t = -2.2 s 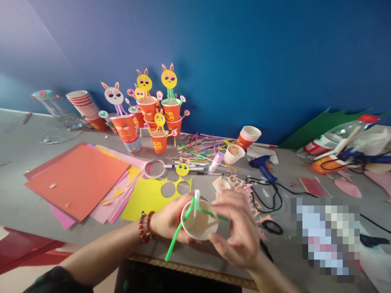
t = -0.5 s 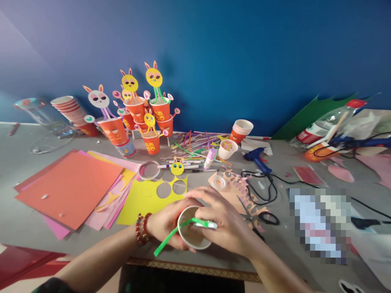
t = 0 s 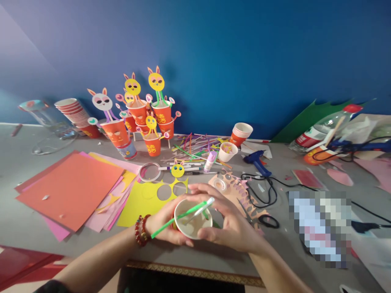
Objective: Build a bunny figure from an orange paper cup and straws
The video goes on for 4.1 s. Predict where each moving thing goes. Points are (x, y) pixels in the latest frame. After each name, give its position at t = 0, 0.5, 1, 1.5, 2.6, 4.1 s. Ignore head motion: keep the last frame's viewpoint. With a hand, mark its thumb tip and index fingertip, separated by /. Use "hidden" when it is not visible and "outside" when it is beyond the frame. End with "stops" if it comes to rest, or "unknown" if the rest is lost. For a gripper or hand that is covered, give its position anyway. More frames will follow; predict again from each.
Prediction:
orange paper cup with green and white straws: (193, 218) (180, 202) (185, 198) (188, 204) (185, 216) (191, 221)
left hand: (193, 256)/(201, 203) (180, 229)/(188, 206) (192, 219)/(189, 187) (197, 222)/(193, 194) (184, 249)/(190, 199) (194, 234)/(200, 206)
right hand: (199, 233)/(190, 201) (204, 206)/(203, 207) (192, 219)/(187, 210) (182, 225)/(170, 225) (208, 210)/(201, 205) (194, 198)/(200, 204)

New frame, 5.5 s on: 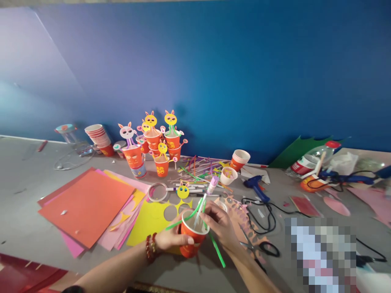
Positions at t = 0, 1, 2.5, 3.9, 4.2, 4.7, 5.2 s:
orange paper cup with green and white straws: (193, 233) (188, 224) (194, 223) (195, 221) (197, 220) stops
left hand: (193, 242)/(199, 218) (187, 231)/(195, 216) (192, 245)/(198, 213) (203, 209)/(201, 203) (204, 202)/(203, 205) (202, 213)/(207, 211) (201, 213)/(206, 212)
right hand: (201, 212)/(206, 220) (206, 214)/(202, 210) (203, 213)/(202, 219) (201, 228)/(199, 213) (200, 227)/(200, 211) (204, 232)/(201, 212) (204, 231)/(202, 211)

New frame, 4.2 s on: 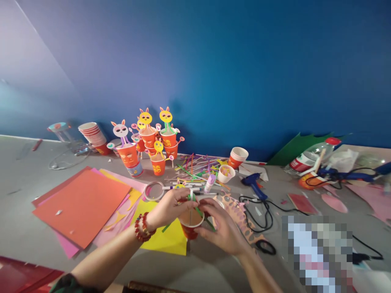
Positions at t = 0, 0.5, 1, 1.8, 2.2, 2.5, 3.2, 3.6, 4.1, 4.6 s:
orange paper cup with green and white straws: (191, 221) (192, 221) (193, 223) (195, 220) (196, 219) (195, 218) (194, 216) (194, 218) (195, 223) (194, 214)
left hand: (198, 203)/(198, 206) (196, 215)/(202, 213) (195, 214)/(200, 214) (197, 213)/(201, 210) (197, 212)/(203, 207) (200, 210)/(206, 207) (198, 203)/(199, 204) (199, 204)/(199, 208) (197, 214)/(205, 213) (199, 235)/(200, 206)
right hand: (195, 229)/(195, 212) (199, 233)/(196, 213) (199, 232)/(197, 212) (201, 229)/(198, 208) (202, 227)/(199, 206) (203, 224)/(200, 203) (200, 221)/(200, 202) (201, 223)/(200, 201) (202, 232)/(199, 211) (199, 222)/(199, 202)

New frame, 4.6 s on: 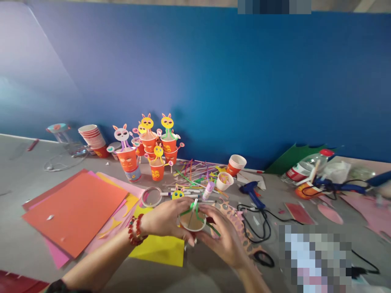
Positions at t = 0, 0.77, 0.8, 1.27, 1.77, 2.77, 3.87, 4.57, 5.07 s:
left hand: (197, 244)/(200, 213) (198, 227)/(194, 205) (198, 227)/(194, 203) (195, 224)/(198, 204) (194, 224)/(199, 201) (192, 228)/(202, 208) (196, 237)/(203, 221) (195, 234)/(203, 217) (196, 234)/(204, 216)
right hand: (198, 231)/(198, 209) (208, 218)/(206, 220) (208, 218)/(206, 220) (210, 216)/(207, 214) unknown

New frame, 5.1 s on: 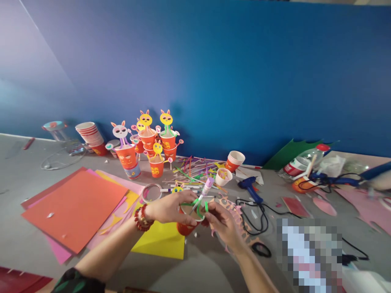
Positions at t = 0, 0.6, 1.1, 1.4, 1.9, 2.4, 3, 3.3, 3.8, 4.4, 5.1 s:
orange paper cup with green and white straws: (189, 218) (190, 217) (191, 217) (191, 216) (192, 215) (197, 215) (198, 214) (198, 202) stops
left hand: (197, 227)/(204, 210) (198, 224)/(204, 206) (200, 221)/(206, 203) (200, 219)/(205, 203) (195, 226)/(200, 194) (181, 198)/(194, 197) (184, 194)/(193, 190) (196, 218)/(203, 212) (204, 211)/(202, 212) (198, 210)/(207, 208) (202, 208)/(211, 208)
right hand: (205, 213)/(203, 215) (206, 210)/(205, 215) (208, 210)/(202, 209) (208, 210)/(202, 208) (207, 213)/(205, 212) (217, 214)/(215, 211) (216, 215)/(213, 212) (213, 214)/(211, 210) (210, 216)/(208, 212) (211, 216)/(207, 213) (210, 220)/(206, 219)

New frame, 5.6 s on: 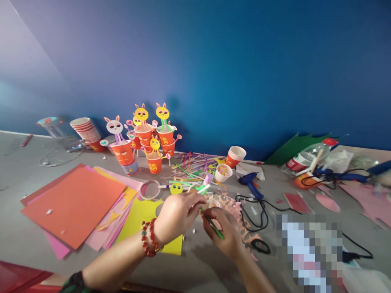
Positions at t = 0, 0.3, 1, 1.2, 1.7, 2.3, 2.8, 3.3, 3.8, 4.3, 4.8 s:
orange paper cup with green and white straws: (195, 200) (194, 199) (198, 199) (198, 199) (198, 198) (199, 201) (199, 202) (202, 203) (199, 200) (200, 207) (198, 219)
left hand: (197, 203)/(206, 203) (196, 206)/(206, 202) (197, 214)/(213, 201) (198, 214)/(213, 199) (198, 221)/(215, 203) (202, 219)/(212, 200) (201, 221)/(209, 196) (204, 222)/(209, 194) (203, 219)/(209, 191) (185, 202)/(194, 191) (187, 208)/(199, 202)
right hand: (207, 217)/(203, 216) (208, 216)/(201, 211) (205, 215)/(205, 218) (204, 215)/(206, 216) (204, 216)/(207, 213) (205, 217)/(205, 220) (205, 218)/(202, 216) (207, 218)/(202, 215) (209, 214)/(206, 215) (214, 218)/(207, 211) (214, 221)/(205, 208)

